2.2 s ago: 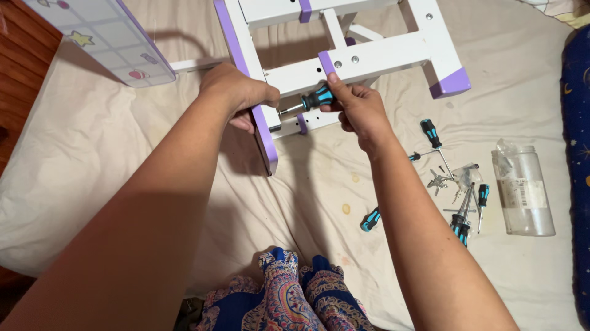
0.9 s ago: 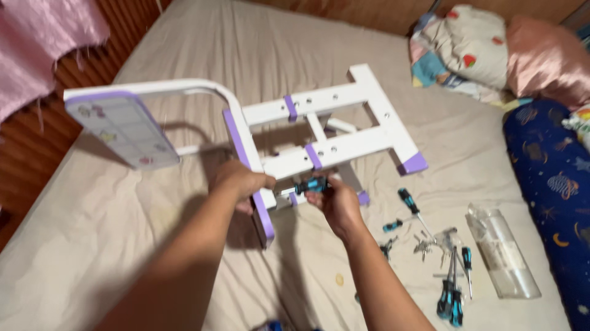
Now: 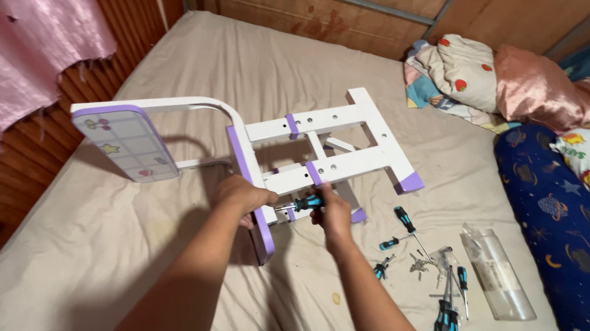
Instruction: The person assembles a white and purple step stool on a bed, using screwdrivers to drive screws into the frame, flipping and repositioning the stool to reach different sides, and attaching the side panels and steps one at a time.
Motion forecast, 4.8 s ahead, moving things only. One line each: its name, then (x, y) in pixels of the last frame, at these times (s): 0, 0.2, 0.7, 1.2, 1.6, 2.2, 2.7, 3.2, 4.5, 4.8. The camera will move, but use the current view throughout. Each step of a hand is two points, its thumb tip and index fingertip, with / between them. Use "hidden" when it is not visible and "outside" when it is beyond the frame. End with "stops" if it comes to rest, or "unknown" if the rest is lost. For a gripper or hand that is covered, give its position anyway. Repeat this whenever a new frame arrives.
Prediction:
left hand: (275, 202)/(258, 206) (275, 201)/(256, 206) (279, 199)/(261, 204) (282, 200)/(261, 208) (281, 201)/(259, 204) (278, 197)/(256, 203) (277, 198)/(254, 203) (277, 199)/(253, 202) (275, 199)/(247, 201) (273, 198)/(245, 200)
right hand: (324, 185)/(310, 194) (325, 196)/(317, 196) (323, 187)/(318, 200) (325, 189)/(324, 213) (330, 199)/(315, 206) (321, 185)/(323, 206) (325, 192)/(320, 202) (320, 184)/(320, 194) (317, 185)/(314, 193) (317, 196)/(314, 191)

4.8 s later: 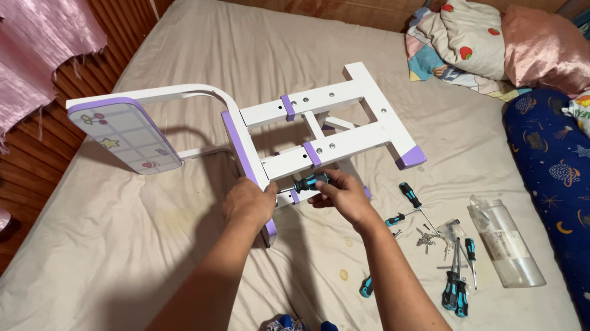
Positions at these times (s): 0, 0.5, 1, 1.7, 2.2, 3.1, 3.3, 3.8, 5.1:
right hand: (319, 181)/(315, 176) (320, 169)/(327, 200) (326, 176)/(313, 183) (320, 172)/(319, 174) (320, 166)/(324, 183) (323, 174)/(316, 178) (322, 173)/(318, 186) (323, 171)/(318, 190) (321, 170)/(322, 199)

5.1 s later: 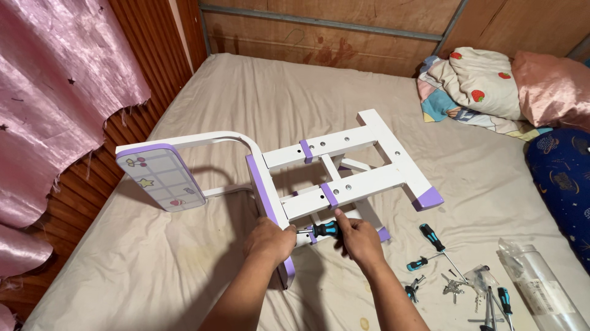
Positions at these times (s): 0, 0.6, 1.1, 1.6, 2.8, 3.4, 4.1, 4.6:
white and purple stool: (291, 192) (290, 192) (290, 193) (290, 193) (290, 193) (289, 196) (297, 196) (313, 243)
black and teal screwdriver: (322, 230) (321, 224) (321, 225) (321, 226) (322, 239) (389, 311) outside outside
left hand: (292, 227)/(263, 227) (292, 227)/(263, 226) (292, 228)/(264, 228) (292, 228)/(262, 227) (292, 227)/(265, 230) (286, 234)/(274, 229) (320, 220)/(301, 214) (302, 230)/(300, 208)
right hand: (337, 210)/(338, 239) (337, 217)/(334, 222) (334, 209)/(341, 233) (334, 209)/(334, 234) (335, 226)/(342, 257) (397, 307)/(386, 299) (375, 307)/(370, 312) (415, 316)/(411, 316)

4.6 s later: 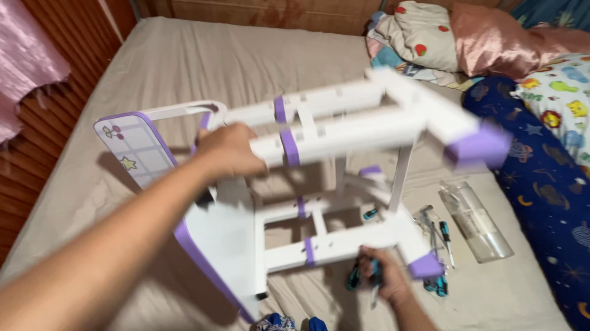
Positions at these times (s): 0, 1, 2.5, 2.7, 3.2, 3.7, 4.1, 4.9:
white and purple stool: (272, 188) (236, 158) (167, 155) (167, 154) (162, 158) (145, 174) (186, 149) (162, 175)
black and teal screwdriver: (374, 277) (359, 121) (379, 261) (379, 256) (384, 255) (386, 253) (368, 240) (245, 152)
silver bolt: (369, 221) (369, 221) (369, 221) (369, 221) (369, 221) (368, 224) (378, 191) (184, 124)
left hand: (260, 176)/(256, 157) (292, 131)/(283, 130) (101, 97)/(104, 84) (100, 98)/(124, 102) (94, 103)/(115, 114) (57, 124)/(89, 129) (94, 84)/(119, 87) (140, 133)/(161, 118)
right hand: (368, 247)/(364, 249) (352, 42)/(332, 50) (368, 233)/(363, 237) (371, 230)/(369, 233) (374, 231)/(371, 235) (373, 228)/(378, 236) (385, 197)/(391, 199) (206, 125)/(212, 117)

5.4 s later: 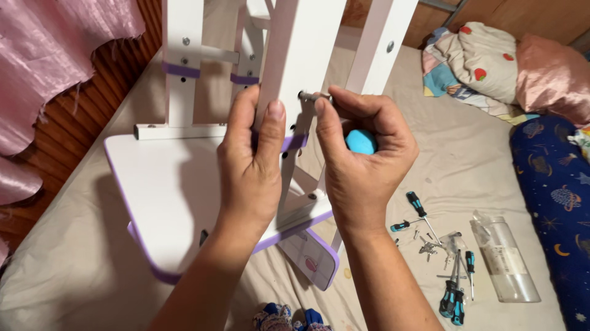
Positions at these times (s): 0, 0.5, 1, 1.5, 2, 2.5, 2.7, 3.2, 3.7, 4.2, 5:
white and purple stool: (263, 152) (265, 155) (263, 150) (268, 153) (268, 153) (264, 152) (268, 151) (265, 153) (276, 157) (300, 142) (290, 149)
black and teal screwdriver: (358, 144) (351, 157) (350, 164) (357, 164) (356, 162) (359, 159) (356, 163) (355, 149) (375, 182) (452, 301) (477, 312)
silver bolt: (316, 97) (303, 120) (307, 111) (313, 115) (315, 116) (314, 121) (315, 116) (305, 117) (285, 106) (268, 96) (248, 107)
left hand: (277, 105)/(276, 89) (284, 113)/(272, 105) (296, 126)/(288, 103) (303, 139)/(291, 107) (306, 145)/(293, 112) (305, 135)/(295, 118) (306, 132)/(294, 113) (307, 124)/(294, 112) (319, 116)/(287, 120) (271, 85)/(267, 88) unknown
right hand: (322, 103)/(333, 96) (301, 126)/(317, 122) (321, 118)/(314, 108) (319, 121)/(319, 120) (323, 119)/(323, 124) (326, 124)/(326, 125) (325, 116)/(332, 110) (310, 111)/(305, 87) (370, 125)/(362, 98) (467, 276)/(472, 283) (476, 292)/(476, 300)

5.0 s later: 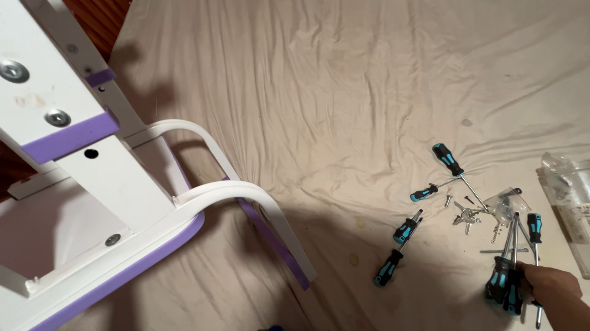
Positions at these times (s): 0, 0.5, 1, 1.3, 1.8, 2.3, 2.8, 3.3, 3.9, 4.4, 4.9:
white and purple stool: (38, 184) (67, 180) outside outside outside outside outside outside outside outside outside
black and teal screwdriver: (525, 291) (444, 241) (23, 192) (112, 137) (67, 153) (81, 192) (25, 225) outside outside (85, 142) hidden
right hand: (525, 265)/(525, 275) (435, 207)/(440, 195) outside (7, 102)/(16, 76) (98, 207)/(99, 200) (99, 257)/(127, 247) (44, 296)/(81, 286) outside/(29, 262) outside outside/(2, 116) unknown

